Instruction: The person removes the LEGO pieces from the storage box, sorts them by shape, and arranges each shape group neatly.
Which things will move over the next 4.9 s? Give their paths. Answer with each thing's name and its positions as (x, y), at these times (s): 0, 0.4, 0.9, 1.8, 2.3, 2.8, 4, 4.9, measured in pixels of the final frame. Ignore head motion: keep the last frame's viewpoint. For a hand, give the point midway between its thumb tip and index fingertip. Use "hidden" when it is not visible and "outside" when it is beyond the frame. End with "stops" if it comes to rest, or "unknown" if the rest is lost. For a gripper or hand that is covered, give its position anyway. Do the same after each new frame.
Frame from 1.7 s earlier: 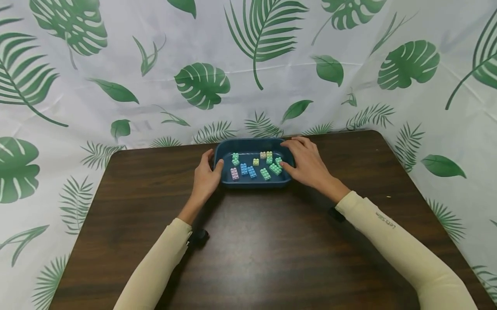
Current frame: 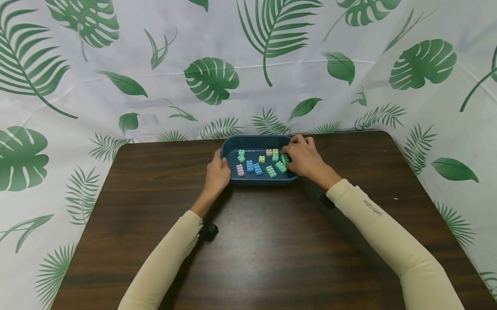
mint green 2x4 LEGO brick: (285, 159) (281, 153) (252, 177) (240, 206) (239, 211) stops
right hand: (284, 159) (280, 154) (252, 178) (240, 206) (238, 211) (238, 210) (279, 163) (279, 168)

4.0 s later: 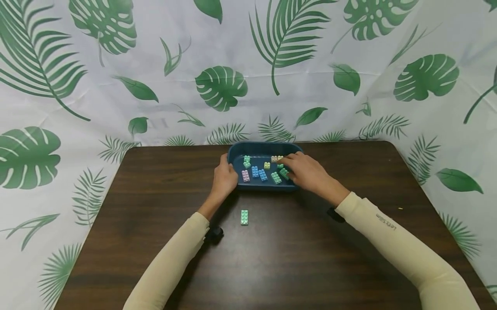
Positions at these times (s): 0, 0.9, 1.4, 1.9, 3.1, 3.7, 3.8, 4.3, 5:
mint green 2x4 LEGO brick: (285, 173) (285, 173) (285, 172) (281, 165) (260, 212) (259, 215) stops
right hand: (285, 169) (284, 174) (284, 173) (281, 165) (261, 214) (260, 218) (260, 218) (260, 202) (269, 166)

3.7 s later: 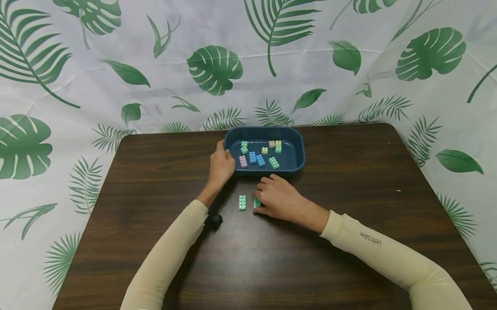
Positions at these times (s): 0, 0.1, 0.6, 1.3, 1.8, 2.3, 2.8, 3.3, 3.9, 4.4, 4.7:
mint green 2x4 LEGO brick: (274, 162) (274, 162) (274, 162) (274, 162) (274, 162) (273, 161) (275, 158) (277, 154) (275, 191) (273, 202) (273, 204)
right hand: (257, 205) (258, 205) (257, 189) (266, 153) (269, 160) (272, 163) (274, 159) (277, 155) (275, 192) (272, 204) (272, 205)

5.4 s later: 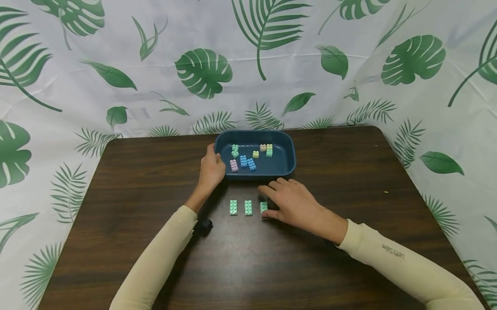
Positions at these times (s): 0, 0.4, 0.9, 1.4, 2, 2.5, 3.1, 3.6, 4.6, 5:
blue 2x4 LEGO brick: (252, 164) (252, 164) (252, 164) (252, 164) (249, 163) (250, 163) (252, 162) (256, 168) (278, 204) (278, 207)
right hand: (263, 202) (258, 183) (254, 161) (248, 155) (248, 162) (249, 165) (251, 165) (253, 170) (279, 205) (277, 207)

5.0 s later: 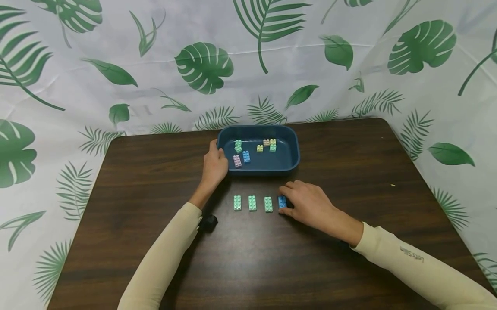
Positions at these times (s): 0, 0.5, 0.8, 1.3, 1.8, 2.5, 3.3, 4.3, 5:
blue 2x4 LEGO brick: (246, 156) (246, 156) (246, 156) (246, 156) (246, 156) (246, 156) (247, 157) (284, 171) (297, 201)
right hand: (281, 203) (281, 204) (281, 204) (273, 177) (263, 149) (246, 150) (246, 159) (285, 172) (297, 201)

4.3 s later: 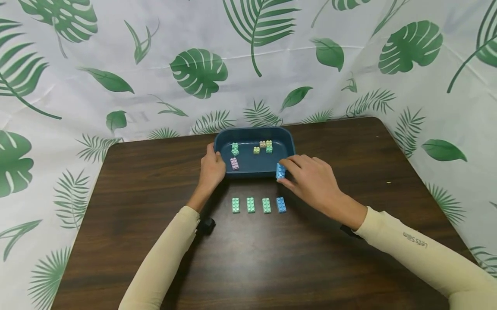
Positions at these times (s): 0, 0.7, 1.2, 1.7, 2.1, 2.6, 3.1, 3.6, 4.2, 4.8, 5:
blue 2x4 LEGO brick: (280, 171) (294, 201) stops
pink 2x4 LEGO brick: (235, 163) (235, 163) (235, 163) (235, 163) (235, 163) (235, 163) (235, 163) (235, 163) (233, 161) (255, 158) (276, 164)
right hand: (281, 172) (294, 201) (295, 202) (294, 202) (290, 196) (274, 168) (245, 147) (234, 157) (233, 162) (255, 159) (276, 165)

